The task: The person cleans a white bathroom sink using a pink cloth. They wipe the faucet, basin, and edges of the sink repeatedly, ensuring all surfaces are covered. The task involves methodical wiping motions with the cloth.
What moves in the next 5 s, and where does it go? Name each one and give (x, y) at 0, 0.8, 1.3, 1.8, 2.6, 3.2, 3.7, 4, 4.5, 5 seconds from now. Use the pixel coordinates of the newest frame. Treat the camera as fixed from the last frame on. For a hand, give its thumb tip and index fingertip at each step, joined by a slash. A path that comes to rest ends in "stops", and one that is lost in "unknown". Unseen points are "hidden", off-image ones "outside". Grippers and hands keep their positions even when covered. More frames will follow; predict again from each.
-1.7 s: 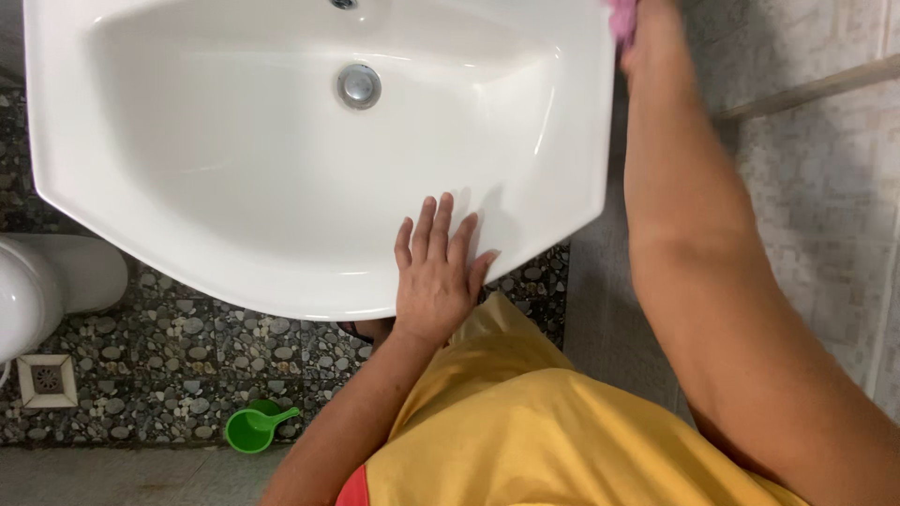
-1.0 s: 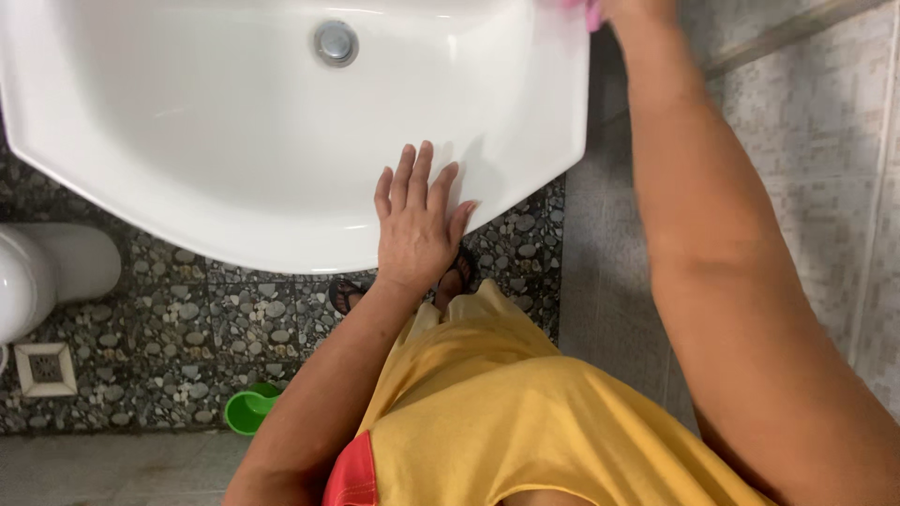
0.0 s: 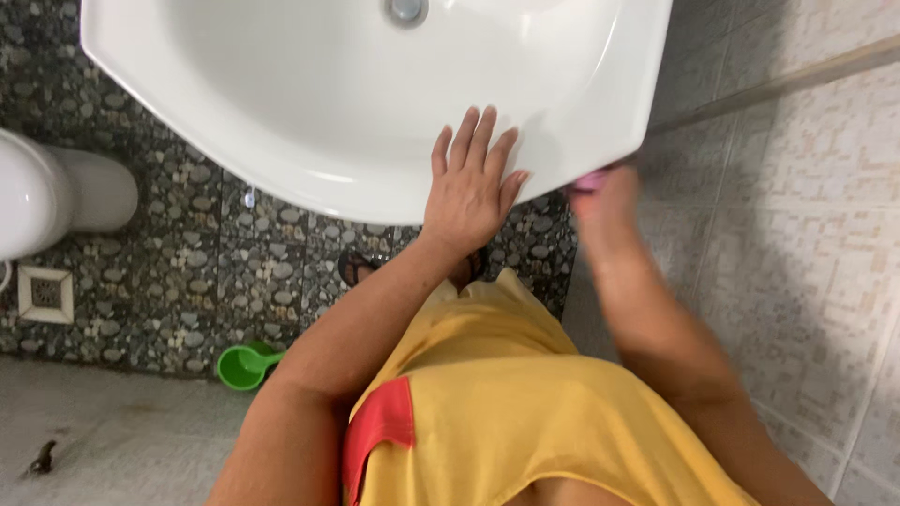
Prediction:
pink cloth: (589, 183) (245, 211) (122, 112) outside outside outside outside (139, 116) (201, 146) (271, 134)
left hand: (521, 173)/(508, 130) (297, 241)/(229, 184) (142, 97)/(79, 91) outside outside outside (48, 1)/(112, 14) (141, 108)/(181, 111) (181, 131)/(234, 127) (202, 101)/(242, 85)
right hand: (617, 150)/(599, 135) (284, 170)/(237, 188) (185, 102)/(203, 101) (124, 79)/(127, 30) (116, 72)/outside (125, 67)/outside (134, 79)/(116, 6) (145, 56)/(166, 5) (208, 54)/(243, 20) (255, 92)/(282, 58)

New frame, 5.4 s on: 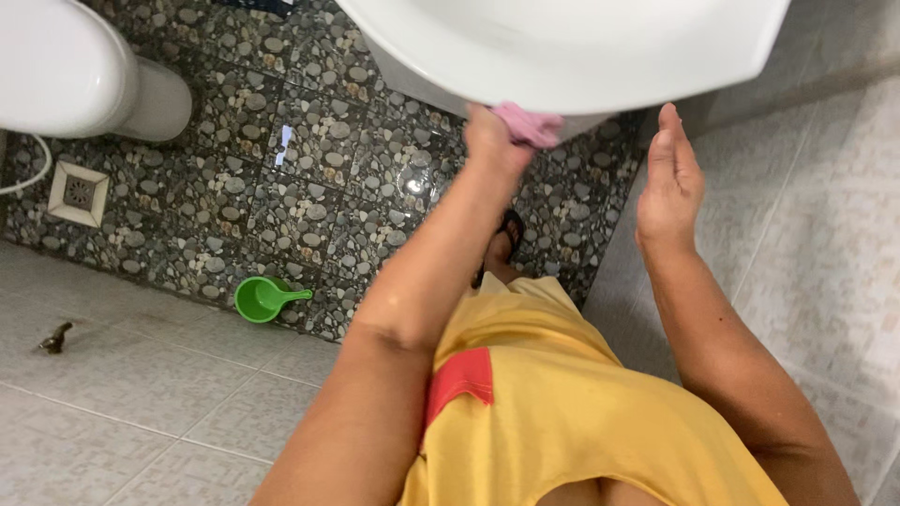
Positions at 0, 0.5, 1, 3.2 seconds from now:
pink cloth: (529, 125) (568, 228) (769, 236) (749, 68)
left hand: (463, 93)/(525, 97) (580, 213)/(579, 214) (599, 267)/(589, 252) (718, 137)/(727, 110)
right hand: (665, 133)/(667, 110) (635, 254)/(626, 218) (816, 217)/(790, 196) (793, 34)/(789, 25)

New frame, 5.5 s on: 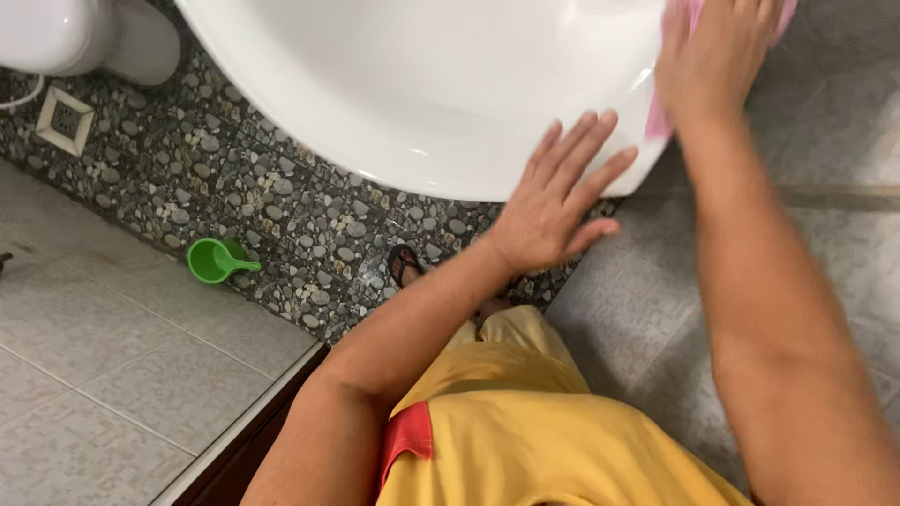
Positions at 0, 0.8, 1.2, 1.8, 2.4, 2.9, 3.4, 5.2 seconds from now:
pink cloth: hidden (291, 108) (252, 89) (166, 63) (160, 127) outside outside outside
left hand: (617, 229)/(625, 149) (235, 312)/(217, 272) (181, 287)/(158, 250) (129, 192)/(158, 161) (106, 101)/(177, 100) outside outside outside

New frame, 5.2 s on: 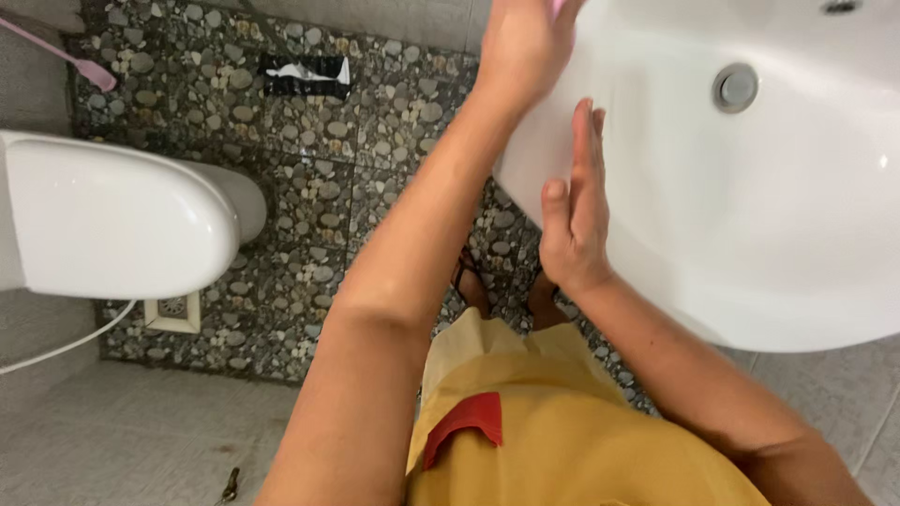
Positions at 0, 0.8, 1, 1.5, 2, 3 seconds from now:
pink cloth: (558, 7) (518, 85) (504, 118) (514, 161) (557, 59) (477, 143)
left hand: outside (502, 28)/(534, 41) (485, 86)/(517, 93) (528, 156)/(514, 133) (560, 56)/(555, 40) (446, 149)/(489, 117)
right hand: (555, 183)/(587, 112) (578, 178)/(606, 112) (583, 166)/(611, 95) (586, 148)/(602, 90) (561, 178)/(601, 110) (390, 243)/(396, 191)

